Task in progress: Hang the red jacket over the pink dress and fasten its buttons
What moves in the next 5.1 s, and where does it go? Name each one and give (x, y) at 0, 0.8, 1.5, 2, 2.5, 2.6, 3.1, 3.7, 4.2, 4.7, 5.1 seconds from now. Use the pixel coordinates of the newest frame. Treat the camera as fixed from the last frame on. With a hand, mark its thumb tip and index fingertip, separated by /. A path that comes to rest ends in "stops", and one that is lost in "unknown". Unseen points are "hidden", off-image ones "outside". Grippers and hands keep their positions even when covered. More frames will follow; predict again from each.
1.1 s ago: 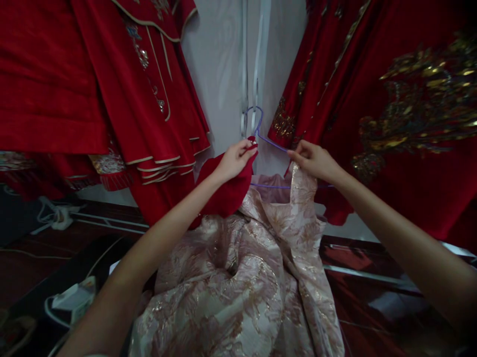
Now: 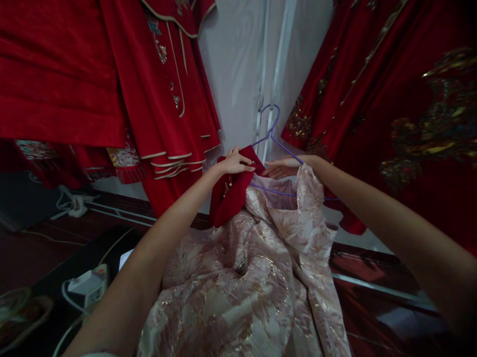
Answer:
short red jacket with ornate buttons: (233, 188) (259, 170) (271, 169) (280, 172) (281, 180) (277, 177) (278, 192) (278, 197) stops
left hand: (255, 169)/(250, 168) (255, 170)/(252, 168) (259, 173)/(257, 170) (260, 173)/(258, 170) (254, 174)/(253, 172) (261, 182)/(262, 179) (266, 193)/(261, 196) (268, 199)/(270, 188) (276, 189)/(274, 189) stops
right hand: (266, 165)/(268, 177) (328, 160)/(331, 155) (357, 149)/(360, 138) (362, 180)/(353, 175) (276, 196)/(277, 194) (279, 192)/(286, 185) (284, 191)/(281, 184) (278, 185)/(278, 181) (280, 185)/(279, 181) stops

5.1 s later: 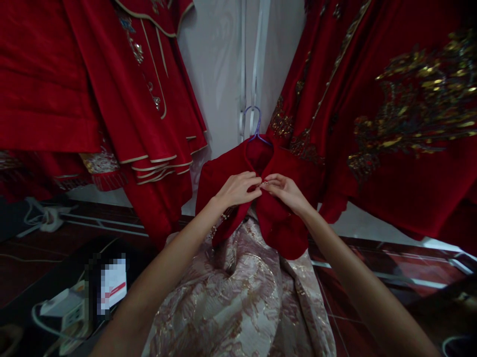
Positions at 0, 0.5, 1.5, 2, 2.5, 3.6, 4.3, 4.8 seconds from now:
left hand: (259, 188)/(259, 189) (261, 180)/(259, 180) (229, 194)/(232, 196) (224, 195)/(227, 196) (230, 198)/(232, 195) (235, 229)/(229, 212) (239, 224)/(236, 217) (245, 224)/(240, 216)
right hand: (263, 184)/(266, 179) (263, 181)/(267, 176) (263, 215)/(263, 204) (237, 202)/(240, 195) (237, 198)/(238, 191) (257, 228)/(260, 219) (263, 227)/(270, 223) (251, 219)/(254, 217)

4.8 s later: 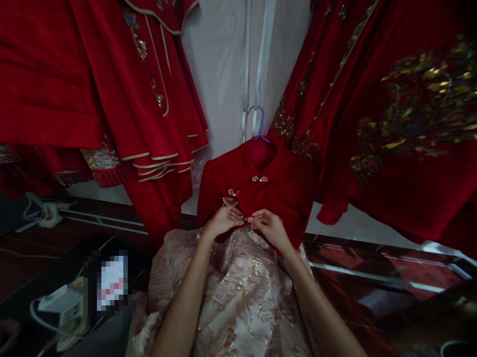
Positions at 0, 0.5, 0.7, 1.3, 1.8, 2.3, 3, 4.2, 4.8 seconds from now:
left hand: (245, 224)/(241, 216) (247, 224)/(243, 221) (247, 222)/(244, 221) (243, 223)/(241, 220) (248, 226)/(243, 221) (249, 218)/(242, 214) (235, 193)/(238, 192) (263, 180)/(260, 175) (261, 184)/(262, 178)
right hand: (251, 218)/(254, 216) (249, 219)/(250, 218) (249, 218)/(250, 218) (251, 221)/(254, 214) (260, 224)/(256, 219) (250, 222)/(253, 215) (253, 222)/(252, 221) (287, 211)/(287, 208) (281, 213)/(281, 211)

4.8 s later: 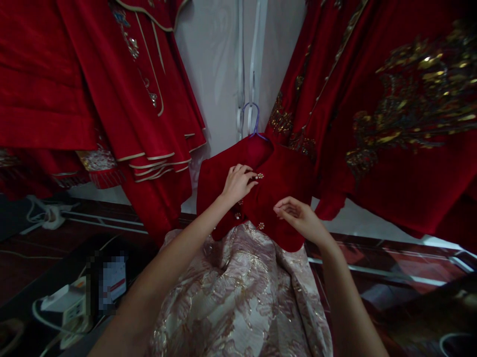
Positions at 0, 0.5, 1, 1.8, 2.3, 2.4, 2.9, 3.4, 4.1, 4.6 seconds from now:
short red jacket with ornate buttons: (257, 192) (253, 193) (253, 193) (257, 191) (258, 191) (258, 182) (259, 159) (205, 202) (208, 195) (208, 195)
pink brocade sleeveless dress: (242, 283) (242, 283) (242, 283) (242, 283) (242, 283) (242, 283) (242, 283) (242, 272) (241, 275) (245, 274)
right hand: (277, 210)/(277, 208) (274, 212)/(274, 210) (271, 213)/(272, 211) (277, 209)/(275, 208) (256, 162)/(264, 159) (259, 167)/(275, 164) (293, 153)/(305, 153) (309, 149)/(312, 166) (317, 185)/(313, 188) (341, 168)/(335, 168)

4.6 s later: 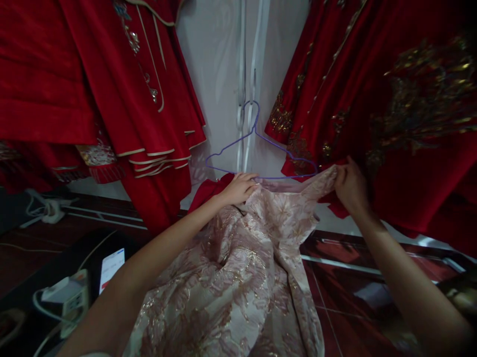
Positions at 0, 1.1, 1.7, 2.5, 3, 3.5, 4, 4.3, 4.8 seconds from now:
short red jacket with ornate buttons: (207, 192) (207, 192) (207, 192) (207, 192) (203, 208) (188, 192) (219, 187) (214, 190) (208, 187)
pink brocade sleeveless dress: (241, 268) (238, 271) (237, 269) (237, 264) (240, 262) (240, 265) (236, 272) (232, 280) (232, 280)
left hand: (257, 188)/(259, 189) (257, 178)/(262, 181) (201, 172)/(203, 174) (221, 152)/(222, 159) (224, 189)/(225, 182) (200, 155)/(199, 158) (239, 128)/(238, 137) (231, 145)/(231, 151) (229, 146)/(228, 151)
right hand: (339, 168)/(333, 167) (294, 148)/(292, 152) (298, 146)/(300, 152) (297, 148)/(300, 153) (296, 149)/(299, 155) (296, 149)/(300, 155) (293, 148)/(299, 160) (264, 160)/(267, 163) (250, 165)/(252, 168)

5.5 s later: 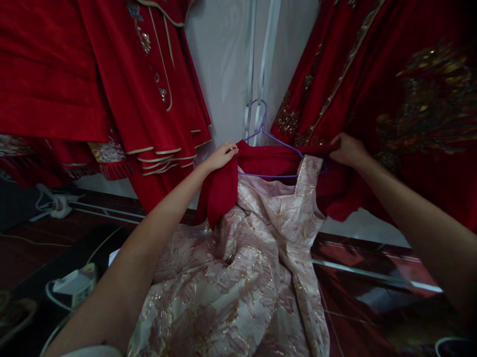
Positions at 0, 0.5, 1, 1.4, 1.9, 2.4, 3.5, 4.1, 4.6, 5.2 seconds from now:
short red jacket with ornate buttons: (257, 164) (267, 170) (263, 172) (264, 179) (265, 178) (265, 180) (263, 182) (265, 187) (269, 189) (268, 189)
pink brocade sleeveless dress: (244, 270) (244, 270) (244, 270) (244, 270) (244, 270) (244, 270) (244, 270) (248, 279) (246, 281) (245, 283)
left hand: (237, 150)/(238, 154) (238, 154)/(239, 157) (241, 164)/(239, 164) (254, 184)/(256, 175) (252, 187)/(252, 183) (258, 187)/(258, 187) (252, 201)/(251, 193) (265, 212)/(265, 197) unknown
right hand: (332, 156)/(332, 146) (308, 179)/(305, 170) (272, 190)/(270, 180) (259, 187)/(261, 177) (261, 182)/(259, 177) (262, 182)/(259, 176) (276, 208)/(275, 193) (291, 166)/(292, 174) (281, 166)/(280, 172) (274, 177)/(273, 179)

